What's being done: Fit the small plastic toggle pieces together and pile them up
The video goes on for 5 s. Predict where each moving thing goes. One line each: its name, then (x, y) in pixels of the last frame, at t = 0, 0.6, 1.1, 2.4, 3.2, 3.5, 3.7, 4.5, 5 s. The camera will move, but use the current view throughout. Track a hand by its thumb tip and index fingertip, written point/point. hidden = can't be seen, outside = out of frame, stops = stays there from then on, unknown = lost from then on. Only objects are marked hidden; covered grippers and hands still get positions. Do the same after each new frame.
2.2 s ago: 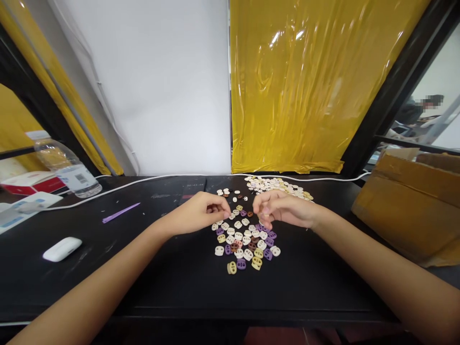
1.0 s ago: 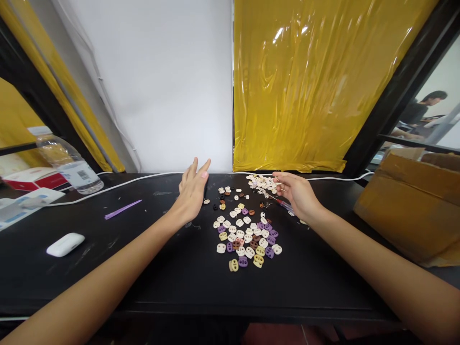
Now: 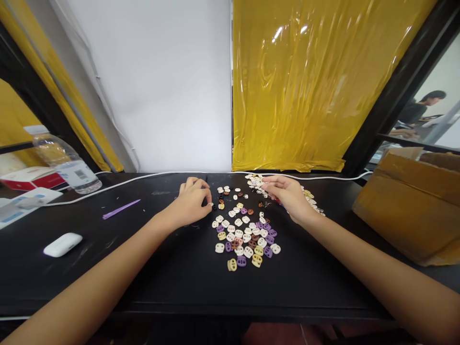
white toggle body: (211, 204) (221, 199) (238, 203) (238, 203) (240, 210) (240, 207) (259, 184) hidden hidden
white toggle insert: hidden (253, 193) (245, 201) (245, 201) (243, 208) hidden hidden hidden hidden
left hand: (209, 205)/(209, 206) (222, 200)/(221, 202) (243, 204)/(241, 201) (242, 205)/(239, 203) (248, 212)/(240, 209) (246, 208)/(241, 207) (240, 210)/(240, 212) (218, 199)/(229, 194) (220, 201)/(224, 204)
right hand: (261, 187)/(262, 182) (251, 195)/(252, 192) (244, 203)/(246, 204) (244, 206)/(247, 205) (240, 209)/(247, 210) (243, 204)/(246, 205) (258, 187)/(256, 190) (262, 204)/(260, 205) (257, 199)/(252, 202)

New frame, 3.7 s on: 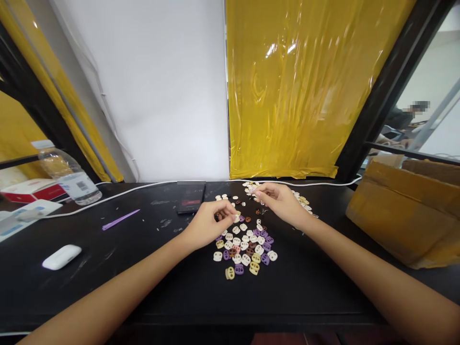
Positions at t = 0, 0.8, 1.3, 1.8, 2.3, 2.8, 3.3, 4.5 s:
dark toggle body: hidden hidden hidden (221, 210) (240, 216) (239, 216) (240, 220) hidden
left hand: (237, 218)/(238, 220) (217, 208)/(227, 202) (218, 210)/(222, 212) (218, 208)/(222, 211) (240, 220)/(243, 221) (241, 218)/(240, 222) (242, 220)/(240, 225) (230, 213)/(240, 202)
right hand: (255, 195)/(253, 198) (260, 211)/(257, 213) (254, 206)/(250, 209) (250, 209)/(246, 210) (243, 215)/(241, 211) (238, 219)/(242, 217) (240, 222)/(242, 221) (252, 207)/(242, 196)

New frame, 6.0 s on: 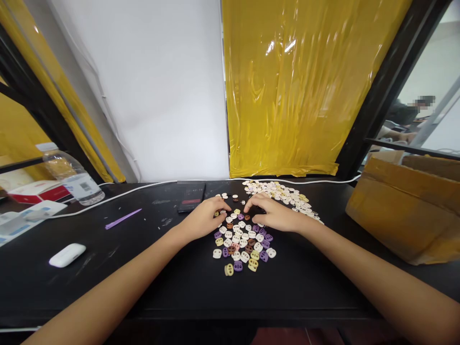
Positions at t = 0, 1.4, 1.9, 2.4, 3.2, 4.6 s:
left hand: (225, 213)/(233, 213) (225, 213)/(233, 214) (225, 213)/(234, 214) (223, 212)/(234, 213) (224, 208)/(233, 205) (232, 204)/(233, 201)
right hand: (256, 220)/(246, 215) (254, 217)/(244, 216) (249, 215)/(238, 217) (251, 209)/(240, 214) (263, 219)/(256, 218) (263, 220)/(264, 222)

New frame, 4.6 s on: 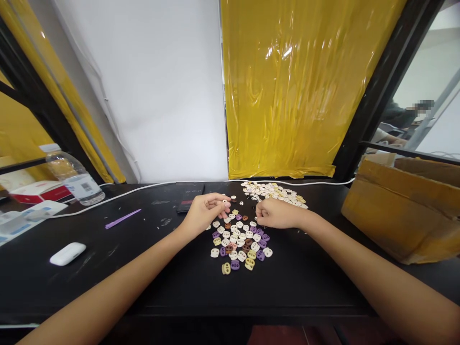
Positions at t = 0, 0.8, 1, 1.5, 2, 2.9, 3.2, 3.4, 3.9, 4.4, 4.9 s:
white toggle body: (228, 204) (235, 210) (236, 211) (235, 209) (235, 213) hidden hidden hidden hidden hidden hidden
white toggle body: hidden hidden hidden hidden hidden hidden hidden (219, 201) (219, 203) (230, 208) (235, 215)
left hand: (230, 204)/(231, 201) (238, 211)/(235, 211) (238, 210)/(234, 212) (238, 210)/(233, 211) (239, 212)/(234, 214) (220, 208)/(224, 206) (216, 206)/(224, 201) (214, 205)/(222, 204) (213, 207)/(221, 206) (230, 209)/(232, 205) (236, 216)/(237, 209)
right hand: (260, 220)/(262, 223) (241, 211)/(242, 214) (239, 211)/(242, 216) (240, 209)/(242, 213) (238, 214)/(241, 218) (247, 202)/(245, 199) (247, 209)/(240, 208) (249, 210)/(247, 212) (246, 211)/(245, 213) (241, 209)/(239, 209) (241, 212)/(237, 214)

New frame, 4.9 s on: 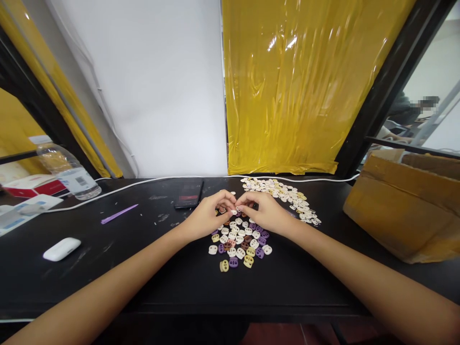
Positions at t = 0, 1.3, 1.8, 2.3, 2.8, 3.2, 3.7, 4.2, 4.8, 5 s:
left hand: (235, 212)/(237, 205) (240, 223)/(235, 212) (240, 219)/(234, 211) (238, 214)/(235, 206) (237, 216)/(238, 211) (229, 208)/(232, 210) (222, 200)/(229, 192) (224, 202)/(232, 197) (217, 202)/(228, 201) (216, 203)/(226, 202)
right hand: (240, 208)/(236, 210) (240, 216)/(235, 222) (237, 213)/(235, 215) (240, 208)/(233, 210) (239, 211)/(232, 214) (245, 199)/(240, 197) (241, 204)/(235, 195) (244, 205)/(233, 202) (258, 200)/(250, 203) (261, 218)/(260, 218)

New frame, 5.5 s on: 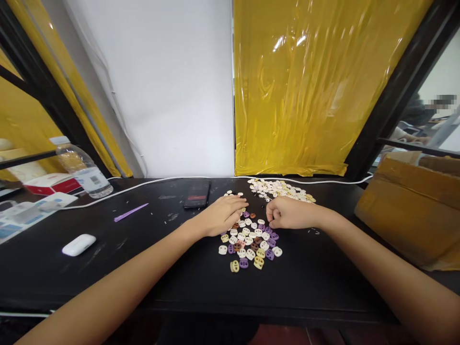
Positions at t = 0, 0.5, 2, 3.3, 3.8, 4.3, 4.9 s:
dark toggle insert: hidden (260, 214) (252, 202) (249, 203) (246, 209) stops
left hand: (241, 211)/(250, 207) (236, 209)/(243, 211) (237, 212)/(244, 212) (244, 212)/(245, 199) (247, 219)/(247, 212) (246, 218)/(249, 205) (246, 217)/(247, 210)
right hand: (274, 227)/(272, 226) (263, 217)/(264, 217) (254, 204)/(254, 204) (250, 205)/(251, 206) (248, 210)/(245, 212) (246, 214)/(245, 215) (244, 216)/(246, 216)

